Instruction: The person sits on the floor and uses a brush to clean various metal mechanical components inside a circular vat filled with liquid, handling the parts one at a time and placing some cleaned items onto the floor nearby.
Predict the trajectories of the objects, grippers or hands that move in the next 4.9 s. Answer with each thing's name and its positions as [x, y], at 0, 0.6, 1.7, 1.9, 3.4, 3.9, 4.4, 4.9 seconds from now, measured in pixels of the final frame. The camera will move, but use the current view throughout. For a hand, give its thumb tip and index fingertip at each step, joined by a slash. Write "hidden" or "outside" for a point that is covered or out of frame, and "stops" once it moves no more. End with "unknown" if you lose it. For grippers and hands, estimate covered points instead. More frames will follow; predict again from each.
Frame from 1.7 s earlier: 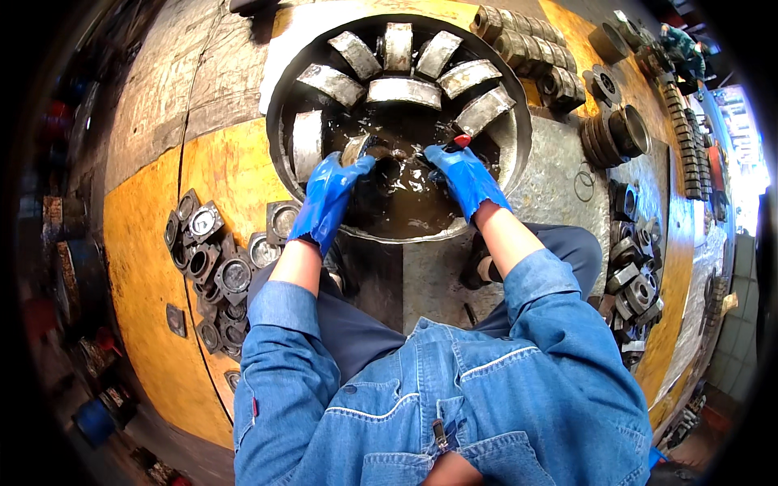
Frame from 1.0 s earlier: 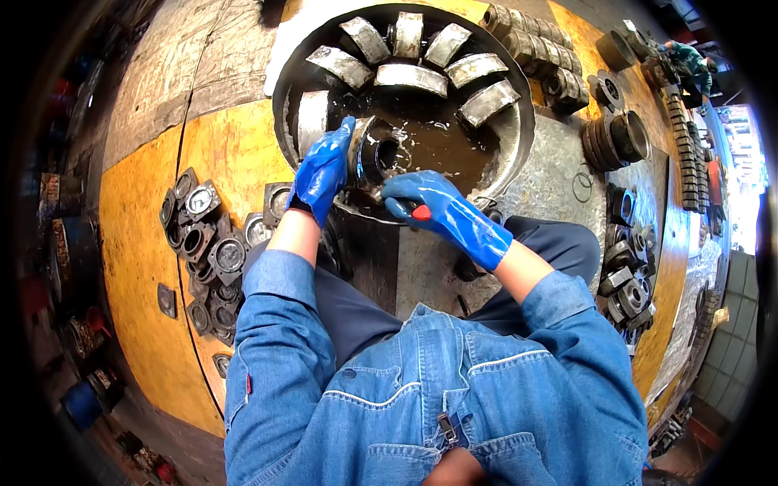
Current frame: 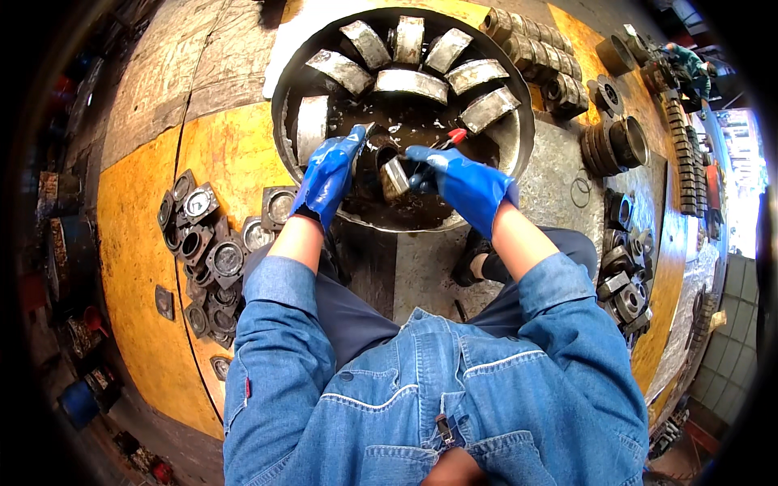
red-tipped cleaning brush: [423, 159] [407, 167] [402, 168] [406, 129] [435, 168] [390, 202] [410, 186] [420, 166]
left hand: [365, 143]/[359, 139] [365, 138]/[360, 146] [351, 145]/[356, 130] [347, 150]/[352, 129] [357, 142]/[362, 133] [357, 130]/[361, 146] [357, 135]/[358, 143] [350, 151]/[358, 133]
right hand: [414, 153]/[405, 159] [401, 161]/[401, 157] [390, 167]/[382, 156] [394, 132]/[391, 131] [422, 163]/[420, 169] [380, 200]/[372, 191] [400, 182]/[391, 170] [412, 163]/[405, 168]

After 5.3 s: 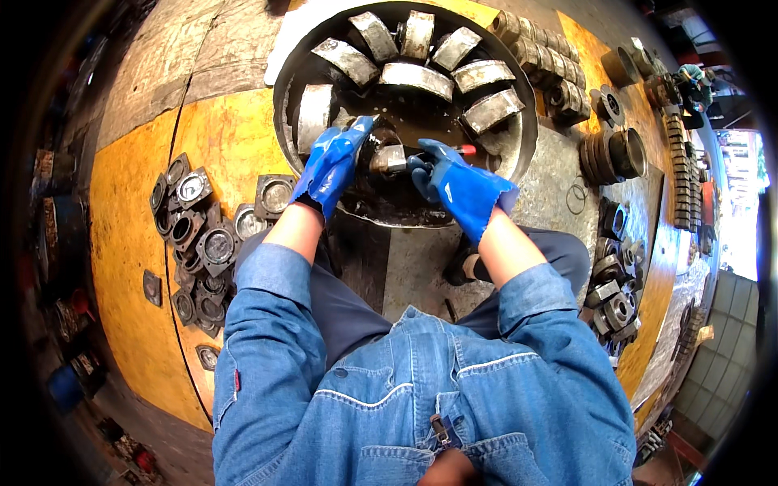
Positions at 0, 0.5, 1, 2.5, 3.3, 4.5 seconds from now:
red-tipped cleaning brush: [422, 156] [418, 158] [433, 147] [436, 147] [418, 134] [424, 141]
dark metal housing with bore and bolt holes: [374, 152] [367, 148] [394, 159] [391, 165] [381, 156] [374, 154]
left hand: [349, 141]/[369, 120] [383, 133]/[357, 136] [417, 143]/[402, 142] [376, 193]/[367, 148] [392, 186]/[360, 140] [371, 184]/[344, 157]
right hand: [424, 141]/[419, 152] [413, 159]/[407, 148] [424, 150]/[418, 149] [425, 148]/[421, 153] [412, 128]/[412, 129] [425, 140]/[421, 144]

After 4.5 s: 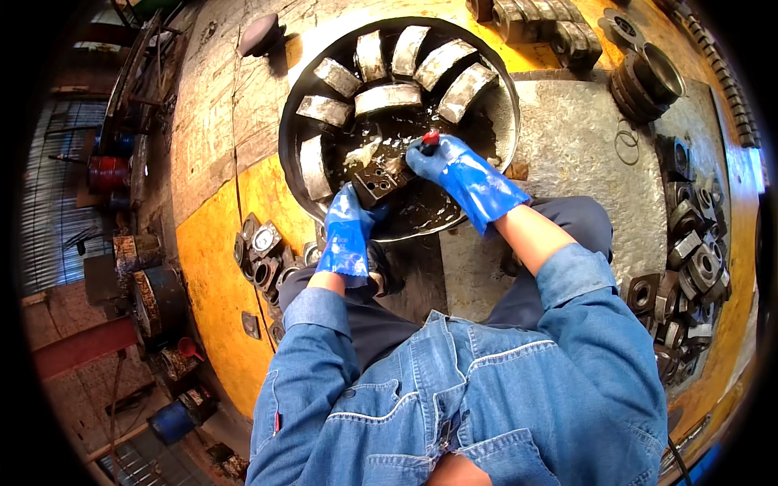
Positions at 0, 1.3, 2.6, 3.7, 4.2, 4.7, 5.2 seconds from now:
red-tipped cleaning brush: [416, 151] [393, 154] [418, 134] [451, 145] [397, 147] [446, 153] [426, 148]
right hand: [415, 151]/[415, 154] [383, 162]/[391, 168] [410, 129]/[415, 143] [439, 145]/[446, 146] [391, 148]/[403, 162] [438, 160]/[448, 160] [422, 151]/[431, 162]

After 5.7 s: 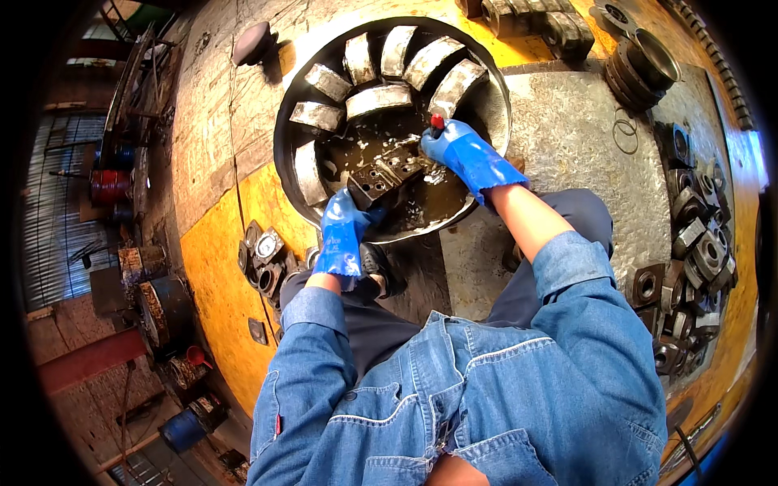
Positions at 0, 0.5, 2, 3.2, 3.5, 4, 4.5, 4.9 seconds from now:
red-tipped cleaning brush: [428, 140] [394, 141] [424, 138] [399, 144] [429, 156] [421, 138] [447, 129] [467, 122]
dark metal housing with bore and bolt holes: [383, 176] [385, 177] [383, 176] [379, 180] [379, 177] [382, 173] [389, 165] [391, 154]
left hand: [383, 207]/[359, 190] [387, 206]/[364, 189] [387, 208]/[366, 188] [387, 209]/[366, 189] [386, 208]/[362, 189] [387, 208]/[359, 193] [400, 189]/[384, 177] [408, 169]/[406, 169]
right hand: [426, 136]/[435, 140] [382, 147]/[383, 149] [414, 138]/[424, 143] [385, 149]/[405, 156] [421, 165]/[432, 172] [412, 141]/[421, 139] [445, 107]/[453, 104] [428, 156]/[435, 160]

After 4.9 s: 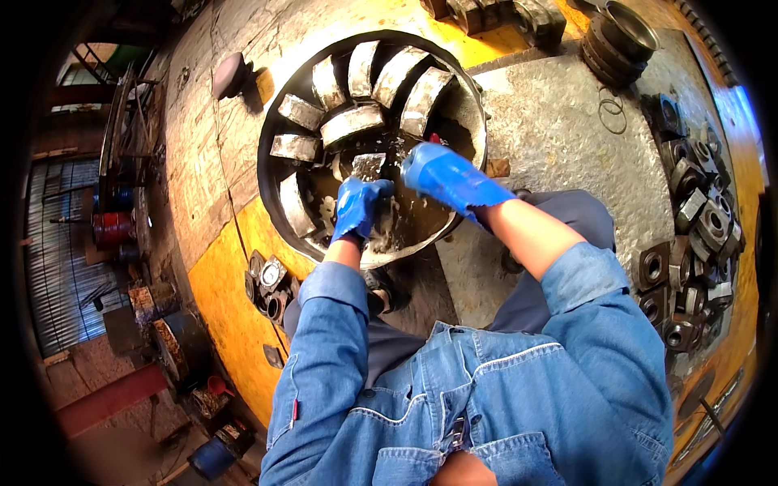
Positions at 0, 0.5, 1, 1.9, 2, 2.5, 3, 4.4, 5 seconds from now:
dark metal housing with bore and bolt holes: [368, 177] [365, 192] [379, 216] [386, 212] [390, 215] [397, 229] [390, 237] [383, 245] [380, 249]
left hand: [387, 190]/[386, 190] [361, 200]/[367, 211] [365, 190]/[375, 188] [358, 188]/[359, 166] [365, 191]/[362, 166] [362, 187]/[382, 170] [348, 203]/[371, 179] [332, 223]/[354, 194] [322, 226]/[355, 205]
right hand: [402, 176]/[411, 178] [389, 235]/[392, 225] [390, 200]/[365, 204] [348, 210]/[389, 202] [348, 213]/[390, 208] [355, 230]/[392, 222] [349, 235]/[381, 225] [348, 229]/[380, 224] [350, 229]/[381, 224]

